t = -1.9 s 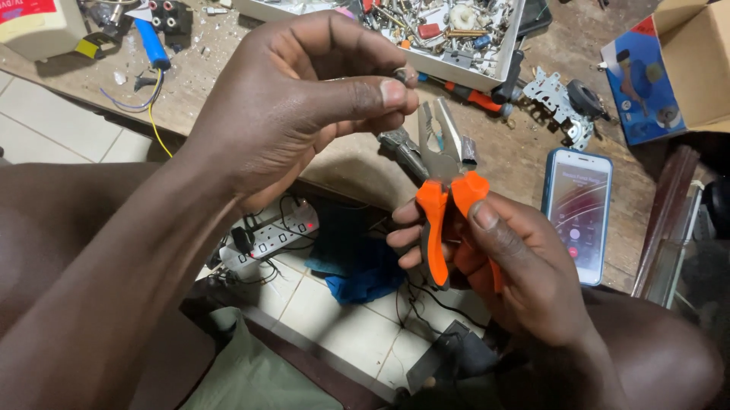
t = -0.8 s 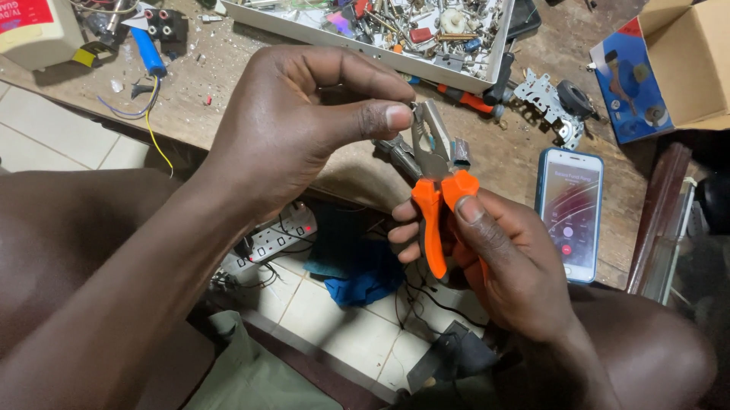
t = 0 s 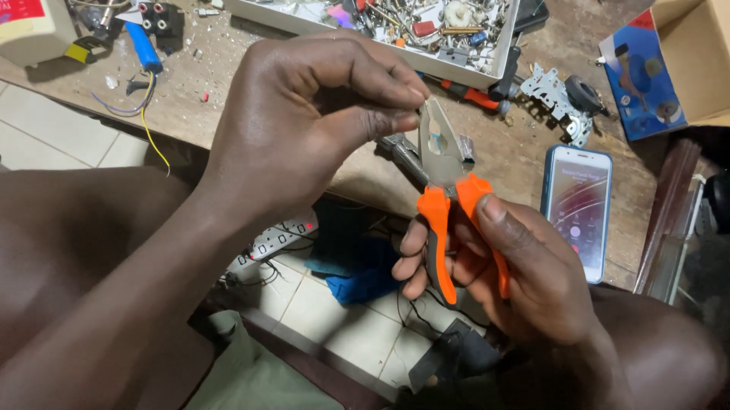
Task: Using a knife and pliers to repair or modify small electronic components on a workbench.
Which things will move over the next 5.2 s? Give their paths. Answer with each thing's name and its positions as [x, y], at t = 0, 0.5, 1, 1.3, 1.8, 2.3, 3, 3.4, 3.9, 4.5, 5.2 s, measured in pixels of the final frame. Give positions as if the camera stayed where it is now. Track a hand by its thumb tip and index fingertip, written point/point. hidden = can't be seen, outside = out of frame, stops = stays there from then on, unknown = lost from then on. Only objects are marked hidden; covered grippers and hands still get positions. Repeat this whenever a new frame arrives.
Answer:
orange-handled pliers: [449, 189] [454, 189] [453, 190] [452, 198] [443, 200] [461, 178] [456, 183] [460, 184] [457, 185] [457, 177] [452, 178]
small metal wire spring: [422, 109] [429, 101] [432, 100] [433, 110] [429, 117] [419, 89] [415, 96] [417, 98] [422, 100] [421, 92] [423, 95]
left hand: [418, 114]/[416, 108] [425, 109]/[415, 99] [428, 112]/[419, 99] [425, 110]/[425, 108] [433, 122]/[420, 121] [406, 85]/[413, 76] [410, 90]/[413, 97] [417, 109]/[427, 95] [422, 113]/[430, 97] [414, 102]/[427, 88] [417, 100]/[430, 84]
right hand: [488, 203]/[419, 225] [496, 202]/[420, 224] [486, 201]/[484, 264] [484, 212]/[424, 250] [460, 223]/[411, 252] [477, 213]/[427, 201] [468, 203]/[431, 210] [473, 202]/[451, 234] [480, 206]/[434, 215] [488, 200]/[430, 194] [480, 198]/[429, 195]

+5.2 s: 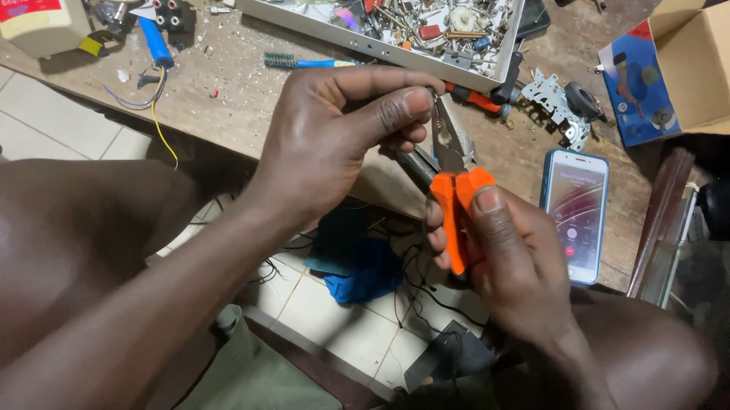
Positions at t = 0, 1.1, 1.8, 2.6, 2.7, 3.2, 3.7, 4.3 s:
orange-handled pliers: [457, 177] [466, 167] [467, 169] [467, 168] [467, 168] [469, 175] [467, 186] [466, 190]
small metal wire spring: [433, 95] [436, 92] [435, 88] [432, 90] [433, 90] [434, 96] [429, 112] [429, 119]
left hand: [428, 100]/[439, 85] [429, 106]/[446, 75] [433, 104]/[435, 80] [433, 110]/[431, 86] [432, 109]/[431, 83] [430, 107]/[432, 91] [424, 124]/[425, 115] [428, 129]/[429, 122]
right hand: [484, 196]/[434, 193] [481, 194]/[432, 182] [483, 193]/[435, 185] [484, 191]/[439, 189] [481, 191]/[437, 183] [484, 197]/[438, 209] [472, 206]/[449, 231] [471, 205]/[453, 237]

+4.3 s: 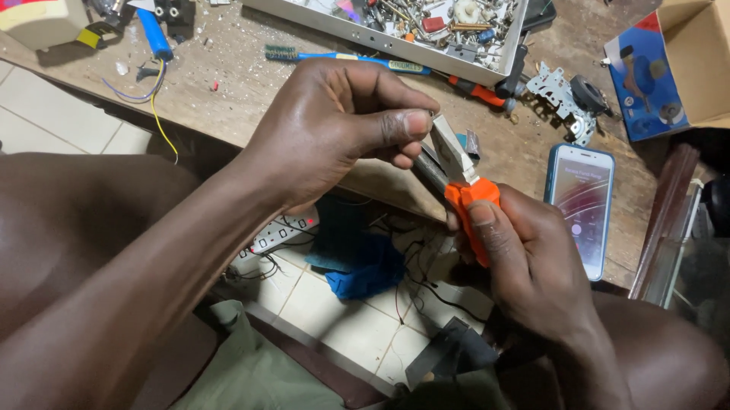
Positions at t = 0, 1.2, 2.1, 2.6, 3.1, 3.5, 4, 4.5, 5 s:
orange-handled pliers: [471, 187] [469, 160] [454, 170] [449, 169] [442, 176] [443, 168] [448, 167] [443, 171] [439, 172]
small metal wire spring: [433, 115] [421, 74] [444, 104] [443, 104] [441, 109] [440, 92] [439, 89] [437, 107] [429, 109]
left hand: [433, 125]/[434, 118] [417, 83]/[427, 68] [438, 106]/[440, 101] [437, 105]/[433, 106] [431, 112]/[432, 108] [428, 99]/[429, 89] [431, 92]/[438, 83] [434, 110]/[434, 104] [409, 109]/[419, 121]
right hand: [476, 203]/[457, 235] [488, 189]/[439, 171] [485, 202]/[427, 180] [482, 201]/[425, 181] [473, 198]/[418, 189] [481, 194]/[421, 176] [483, 195]/[424, 173] [468, 196]/[418, 179] [462, 194]/[414, 180]

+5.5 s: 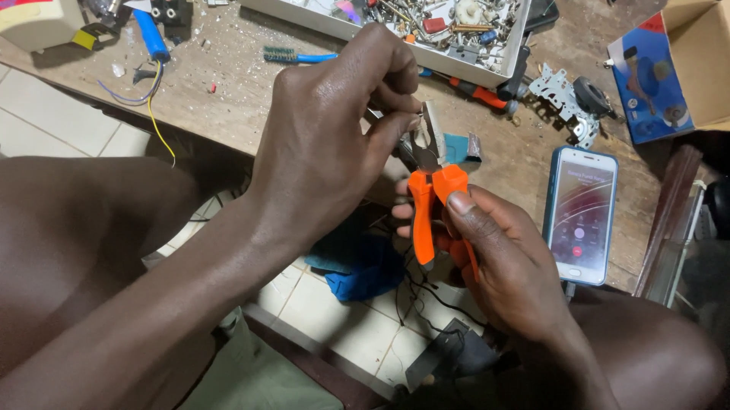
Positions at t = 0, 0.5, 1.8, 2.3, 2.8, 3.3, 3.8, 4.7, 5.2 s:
orange-handled pliers: [435, 175] [433, 178] [437, 173] [472, 150] [604, 96] [574, 95] [550, 88] stops
small metal wire spring: [420, 114] [418, 116] [420, 115] [410, 100] [413, 100] [426, 119] [394, 111] hidden hidden
left hand: [420, 108]/[401, 94] [418, 110]/[389, 110] [409, 112]/[394, 101] [415, 110]/[405, 87] [417, 109]/[409, 99] [425, 120]/[421, 119] [395, 117]/[401, 98] [429, 141]/[422, 142] [401, 138]/[374, 131]
right hand: [456, 198]/[408, 185] [453, 202]/[408, 192] [462, 194]/[410, 180] [480, 194]/[446, 164] [590, 170]/[569, 135] [538, 132]/[574, 143] [507, 133]/[543, 131] [478, 133]/[478, 129] [466, 168]/[466, 127]

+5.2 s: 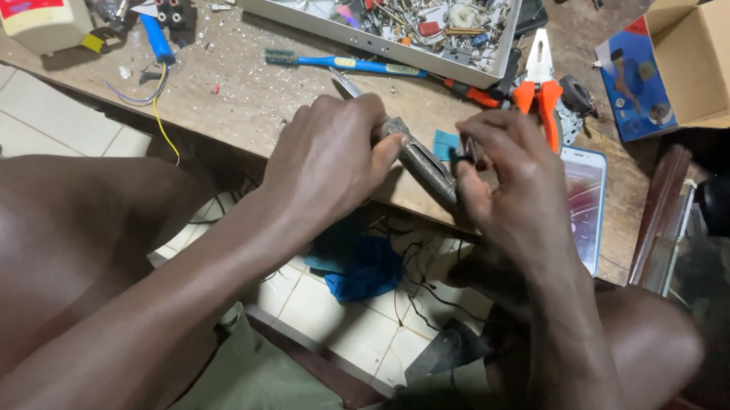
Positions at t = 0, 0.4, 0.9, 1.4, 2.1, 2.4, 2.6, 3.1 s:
metal folding knife: [400, 137] [399, 131] [418, 129] [386, 165] [376, 211] [395, 219] [386, 214] [397, 211]
folded teal-backed sandpaper piece: [454, 146] [436, 146] [496, 118] [483, 128] [413, 156] [456, 139] [480, 135] [467, 173]
left hand: [401, 138]/[374, 132] [406, 132]/[379, 152] [421, 120]/[409, 128] [386, 146]/[397, 164] [384, 190]/[389, 221] [405, 191]/[410, 228] [403, 193]/[401, 225] [416, 185]/[417, 221]
right hand: [463, 166]/[463, 126] [429, 158]/[439, 136] [483, 126]/[517, 115] [470, 128]/[481, 100] [410, 162]/[425, 145] [456, 161]/[485, 124] [477, 142]/[500, 132] [465, 176]/[469, 160]

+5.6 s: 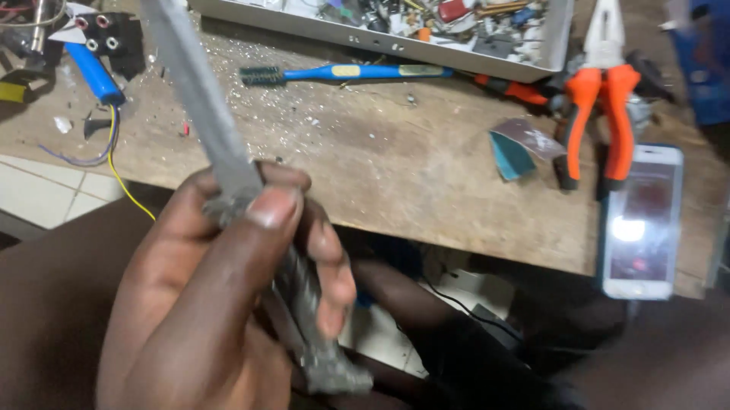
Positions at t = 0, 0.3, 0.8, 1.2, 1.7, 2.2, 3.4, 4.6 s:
orange-handled pliers: [602, 80] [602, 80] [602, 80] [602, 80] [602, 80] [602, 80] [571, 105] [445, 193]
small metal wire spring: hidden hidden [465, 158] [476, 153] [460, 155] [438, 160] [397, 109] [398, 113]
metal folding knife: [245, 205] [320, 127] [371, 117] [361, 118] [412, 108] stops
left hand: [285, 188]/[299, 177] [352, 146]/[341, 117] [356, 129]/[365, 92] [340, 129]/[363, 85] [432, 151]/[431, 133] [429, 159]/[427, 160] [397, 125]/[398, 93] [395, 123]/[399, 101]
right hand: [345, 248]/[339, 245] [338, 270]/[328, 278] [466, 171]/[460, 147] [483, 163]/[476, 139] [471, 163]/[456, 145] [445, 161]/[442, 151] [552, 160]/[533, 138] [428, 207]/[433, 214]

